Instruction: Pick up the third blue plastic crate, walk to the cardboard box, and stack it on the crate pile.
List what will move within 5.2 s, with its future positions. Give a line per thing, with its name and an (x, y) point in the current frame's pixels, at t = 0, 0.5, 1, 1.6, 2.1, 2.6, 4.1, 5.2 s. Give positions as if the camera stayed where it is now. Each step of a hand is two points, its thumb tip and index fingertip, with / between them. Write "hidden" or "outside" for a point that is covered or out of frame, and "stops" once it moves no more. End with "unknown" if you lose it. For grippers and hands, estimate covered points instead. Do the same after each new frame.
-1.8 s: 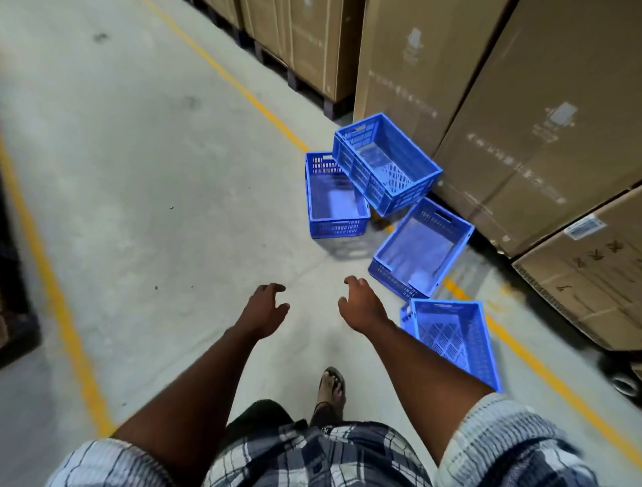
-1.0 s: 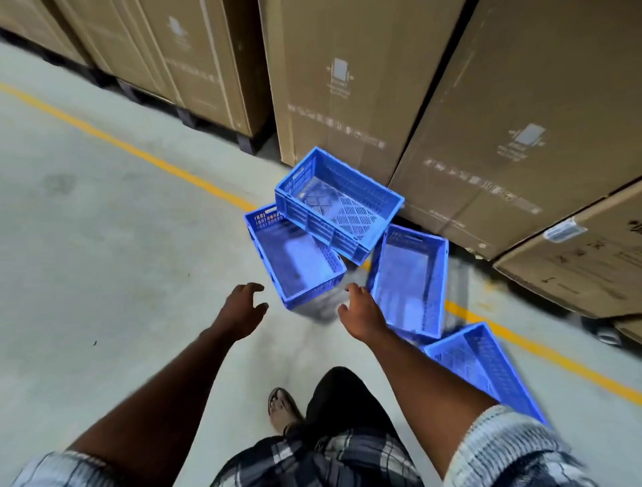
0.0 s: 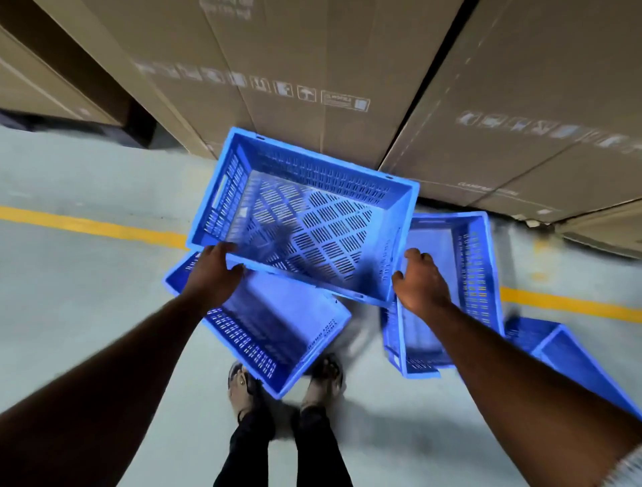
blue perforated plastic crate: (304, 218) (312, 218) (308, 221) (318, 263) (341, 319) (383, 469) outside hidden
left hand: (240, 269)/(235, 251) (238, 219)/(210, 187) (233, 186)/(226, 196) (217, 219)/(222, 236) (206, 261)/(208, 280) (250, 369)/(238, 378) outside unknown
right hand: (399, 273)/(408, 260) (393, 241)/(408, 239) (399, 233)/(401, 238) (438, 262)/(423, 281) (530, 374)/(489, 372) outside unknown

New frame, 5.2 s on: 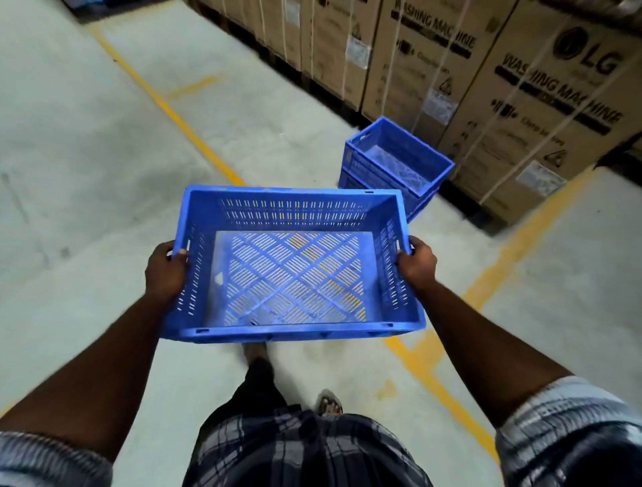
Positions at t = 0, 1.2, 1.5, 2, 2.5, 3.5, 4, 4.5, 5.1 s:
blue perforated plastic crate: (294, 265) (362, 129) (382, 120) (399, 110) (414, 121) (421, 120) (417, 123) stops
left hand: (183, 251)/(184, 248) (305, 82)/(308, 69) (332, 72)/(336, 62) (358, 75)/(366, 63) (378, 91)/(386, 79) (370, 107)/(381, 91) (367, 109)/(378, 93) (372, 104)/(382, 90) (369, 107)/(376, 92)
right hand: (400, 253)/(400, 243) (435, 148)/(439, 148) (452, 136)/(460, 136) (454, 124)/(465, 122) (459, 141)/(468, 137) (448, 150)/(468, 143) (448, 158)/(466, 143) stops

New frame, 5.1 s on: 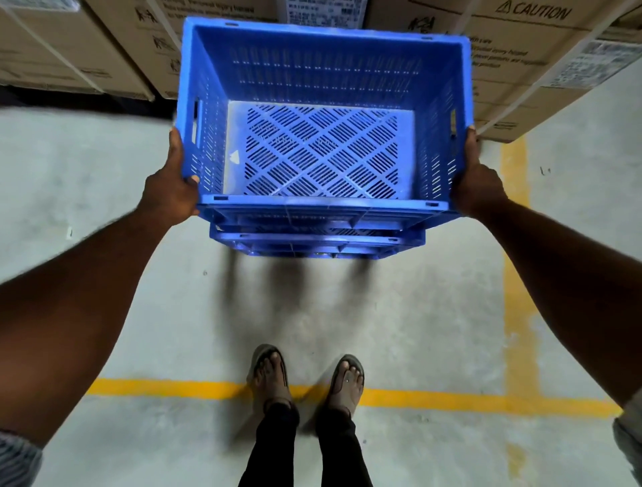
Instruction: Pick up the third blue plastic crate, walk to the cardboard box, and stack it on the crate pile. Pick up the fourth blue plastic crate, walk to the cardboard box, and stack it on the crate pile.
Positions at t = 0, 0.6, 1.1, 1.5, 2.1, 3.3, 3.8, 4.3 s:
blue perforated plastic crate: (323, 129) (323, 136) (322, 149) stops
left hand: (194, 179)/(172, 127) (189, 194)/(175, 145) (183, 219)/(172, 169) (199, 204)/(168, 177) (244, 218)/(209, 201) (299, 299)/(273, 255) (346, 438)/(318, 369) outside
right hand: (448, 184)/(477, 128) (451, 190)/(474, 144) (457, 210)/(478, 161) (440, 208)/(474, 176) (416, 220)/(448, 198) (387, 298)/(395, 258) (446, 440)/(455, 368) outside

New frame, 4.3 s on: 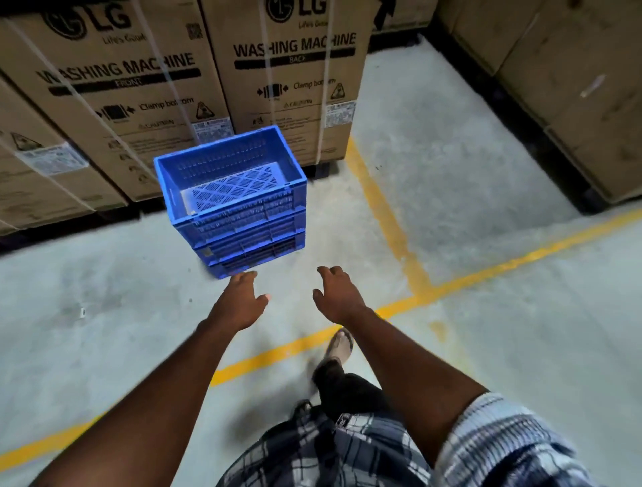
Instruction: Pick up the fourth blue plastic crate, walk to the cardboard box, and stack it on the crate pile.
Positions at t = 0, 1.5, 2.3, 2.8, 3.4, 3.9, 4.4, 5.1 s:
left hand: (267, 294)/(254, 273) outside outside outside outside outside outside outside
right hand: (316, 291)/(321, 270) outside outside outside outside outside outside outside

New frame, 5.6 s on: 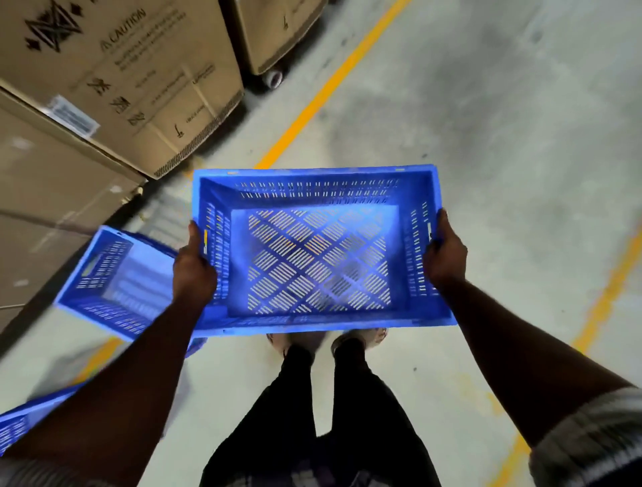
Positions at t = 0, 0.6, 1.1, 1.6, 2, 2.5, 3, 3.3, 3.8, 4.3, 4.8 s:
blue perforated plastic crate: (319, 252) (461, 243) (593, 248) outside outside outside outside outside outside outside outside
left hand: (199, 267)/(190, 224) (317, 214)/(321, 157) (467, 160)/(492, 111) (613, 88)/outside outside outside outside outside outside outside outside
right hand: (438, 247)/(444, 211) (626, 280)/(640, 240) outside outside outside outside outside outside outside outside outside

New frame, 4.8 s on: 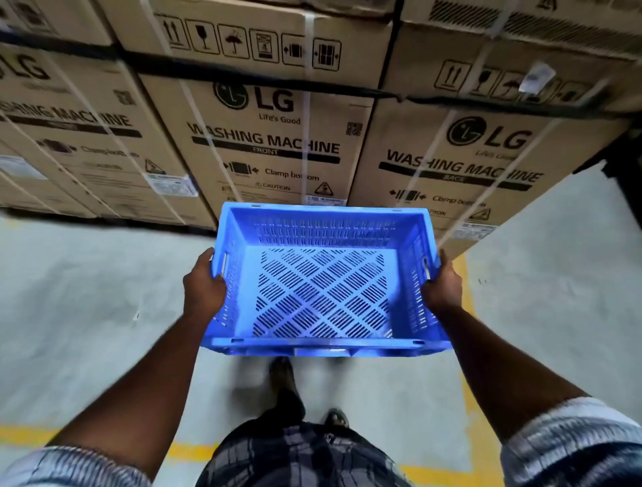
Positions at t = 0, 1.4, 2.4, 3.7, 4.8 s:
blue perforated plastic crate: (325, 281) (332, 235) (329, 234) (332, 240) (334, 254)
left hand: (217, 279)/(215, 252) (244, 277)/(232, 250) (242, 258)/(240, 230) (286, 276)/(268, 274) (287, 295)/(270, 294)
right hand: (434, 286)/(443, 250) (412, 275)/(422, 242) (414, 277)/(422, 240) (372, 280)/(383, 268) (377, 291)/(391, 290)

